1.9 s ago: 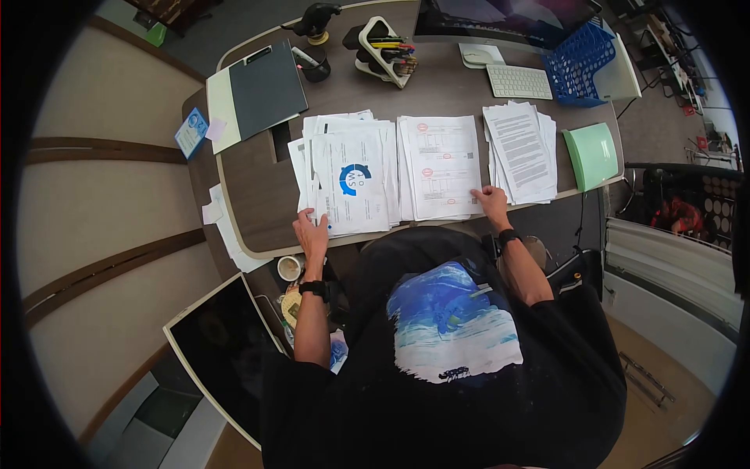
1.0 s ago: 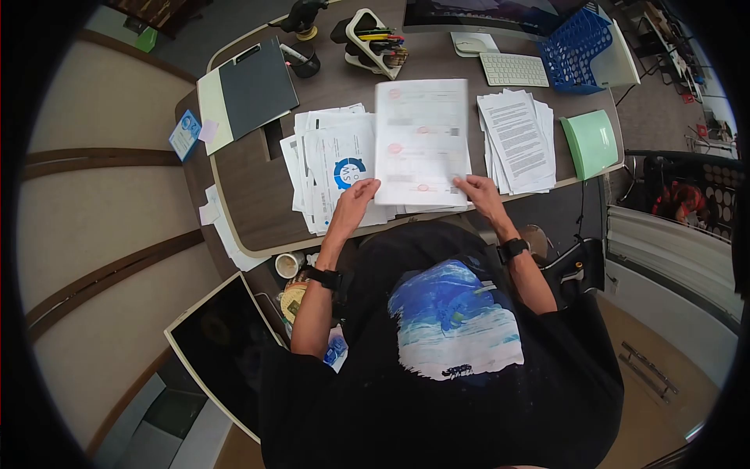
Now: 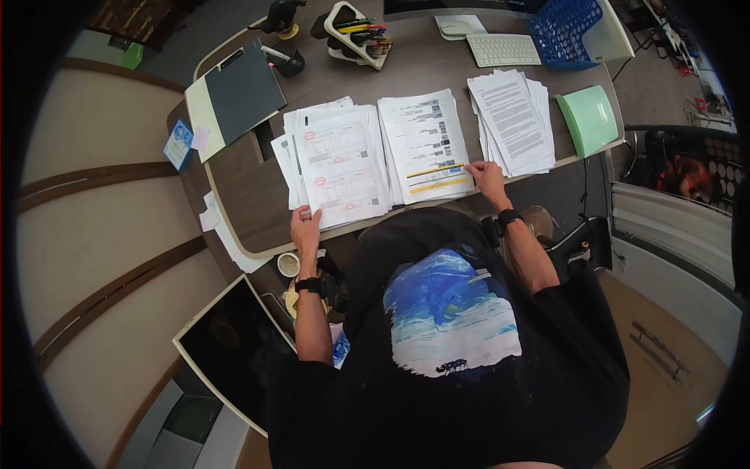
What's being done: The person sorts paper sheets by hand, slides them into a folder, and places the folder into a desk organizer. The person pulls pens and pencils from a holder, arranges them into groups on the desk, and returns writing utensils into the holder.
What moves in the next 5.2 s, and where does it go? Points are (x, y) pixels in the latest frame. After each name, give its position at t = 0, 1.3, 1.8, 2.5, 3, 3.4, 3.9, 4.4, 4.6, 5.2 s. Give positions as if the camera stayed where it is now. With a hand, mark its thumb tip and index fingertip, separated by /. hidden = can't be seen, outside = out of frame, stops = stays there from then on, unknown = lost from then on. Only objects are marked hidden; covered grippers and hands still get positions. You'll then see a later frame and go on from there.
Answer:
stapled document with yellow header: (425, 148) (399, 120) (387, 133) (388, 142) stops
left hand: (319, 211)/(308, 209) (354, 152)/(361, 150) (347, 168)/(359, 167) (352, 174)/(363, 173) stops
right hand: (466, 168)/(470, 167) (498, 48)/(455, 56) (469, 120)/(443, 119) (469, 129)/(444, 127) (470, 131)/(446, 129) unknown

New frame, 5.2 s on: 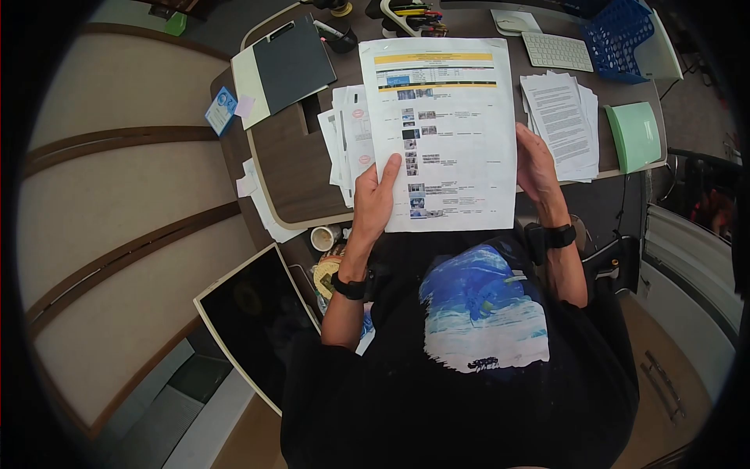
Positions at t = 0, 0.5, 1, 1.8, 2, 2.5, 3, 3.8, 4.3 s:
stapled document with yellow header: (442, 132) (442, 134) (442, 135) (447, 140) (447, 138) (437, 138) (452, 144) (462, 144) (460, 144)
left hand: (395, 157)/(408, 158) (395, 157)/(409, 159) (395, 156)/(409, 157) (393, 154)/(404, 149) (392, 154)/(398, 145) (402, 151)/(422, 150) (400, 150)/(389, 130) (424, 234)/(437, 217) (432, 227)/(440, 217)
right hand: (520, 127)/(495, 123) (520, 125)/(495, 122) (518, 126)/(492, 122) (512, 128)/(493, 124) (512, 125)/(493, 121) (469, 120)/(457, 125) (491, 140)/(486, 124) (501, 141)/(492, 128) (500, 140)/(491, 129)

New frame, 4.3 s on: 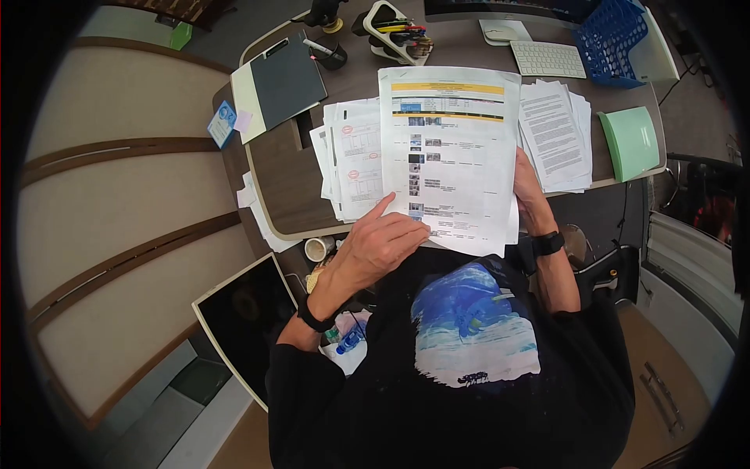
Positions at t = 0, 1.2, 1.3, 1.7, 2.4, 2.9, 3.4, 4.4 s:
stapled document with yellow header: (449, 158) (446, 161) (447, 160) (444, 167) (476, 188) (421, 158) (432, 164) (449, 155)
left hand: (421, 242)/(427, 232) outside outside outside (325, 200)/(330, 187) (394, 232)/(384, 205) (414, 252)/(400, 229) (449, 255)/(448, 240)
right hand: (491, 152)/(482, 142) (483, 138)/(471, 135) (483, 140)/(472, 138) (481, 150)/(470, 148) (558, 161)/(525, 141) (535, 147)/(482, 139) (493, 107)/(482, 98) (506, 83)/(490, 73)

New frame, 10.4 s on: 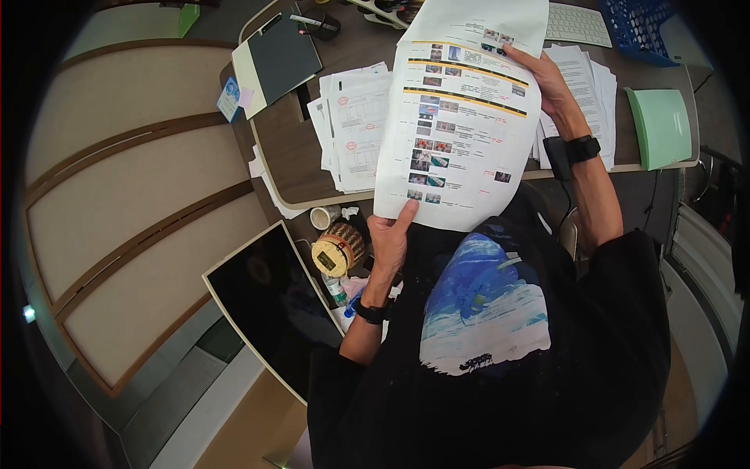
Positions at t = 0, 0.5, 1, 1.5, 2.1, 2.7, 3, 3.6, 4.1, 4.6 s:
stapled document with yellow header: (461, 122) (461, 122) (429, 128) (401, 80) (388, 120) (442, 103) (475, 105) (483, 98) (491, 100) (469, 106)
left hand: (411, 202)/(409, 186) (411, 201)/(409, 186) (379, 232)/(381, 165) (387, 160)/(391, 138) (322, 129)/(318, 108) (468, 178)/(463, 138) (513, 208)/(528, 167) (488, 210)/(498, 182) (370, 112)/(373, 99) (309, 82)/(315, 67)
right hand: (508, 49)/(493, 44) (509, 46)/(494, 42) (484, 69)/(471, 66) (474, 108)/(442, 124) (464, 100)/(441, 81) (464, 75)/(447, 67) (494, 78)/(423, 88) (499, 71)/(424, 80) (508, 66)/(435, 69) (501, 77)/(439, 86)

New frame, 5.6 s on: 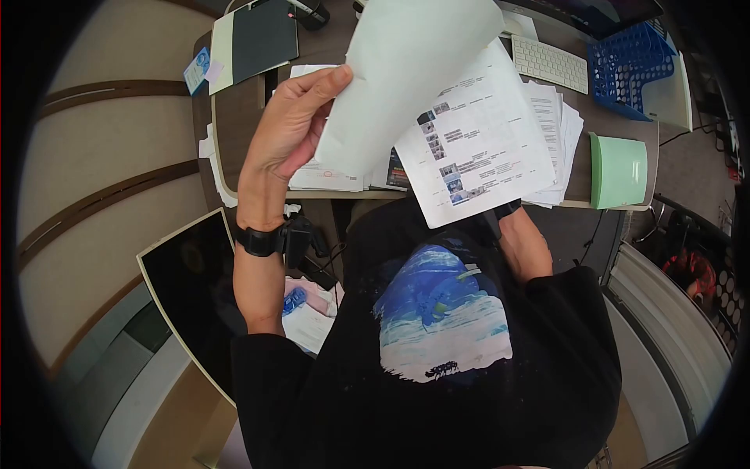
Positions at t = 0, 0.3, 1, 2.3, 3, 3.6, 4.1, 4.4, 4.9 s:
stapled document with yellow header: (463, 123) (458, 116) (315, 130) (308, 125) (308, 125) (308, 125) (308, 125) (308, 125) hidden
sheet with dark car screenshot: (396, 170) (396, 170) (396, 170) (430, 123) (401, 114) (395, 121) (394, 114) (355, 112) (321, 118)
stack of white papers: (384, 174) (384, 174) (384, 174) (434, 125) (405, 116) (407, 124) (454, 121) (447, 127) (468, 126)
left hand: (340, 72)/(361, 74) (405, 130)/(396, 113) (281, 155)/(282, 149) (386, 171)/(380, 137) (381, 154)/(381, 147) (356, 155)/(346, 147) (358, 145)/(355, 141) (328, 149)/(328, 146) (299, 139)/(290, 135)
right hand: (483, 93)/(434, 95) (481, 94)/(435, 97) (458, 132)/(449, 128) (448, 135)/(452, 115) (491, 100)/(516, 66) (443, 139)/(441, 128) (460, 130)/(458, 129) (479, 138)/(472, 138) (509, 150)/(504, 145)

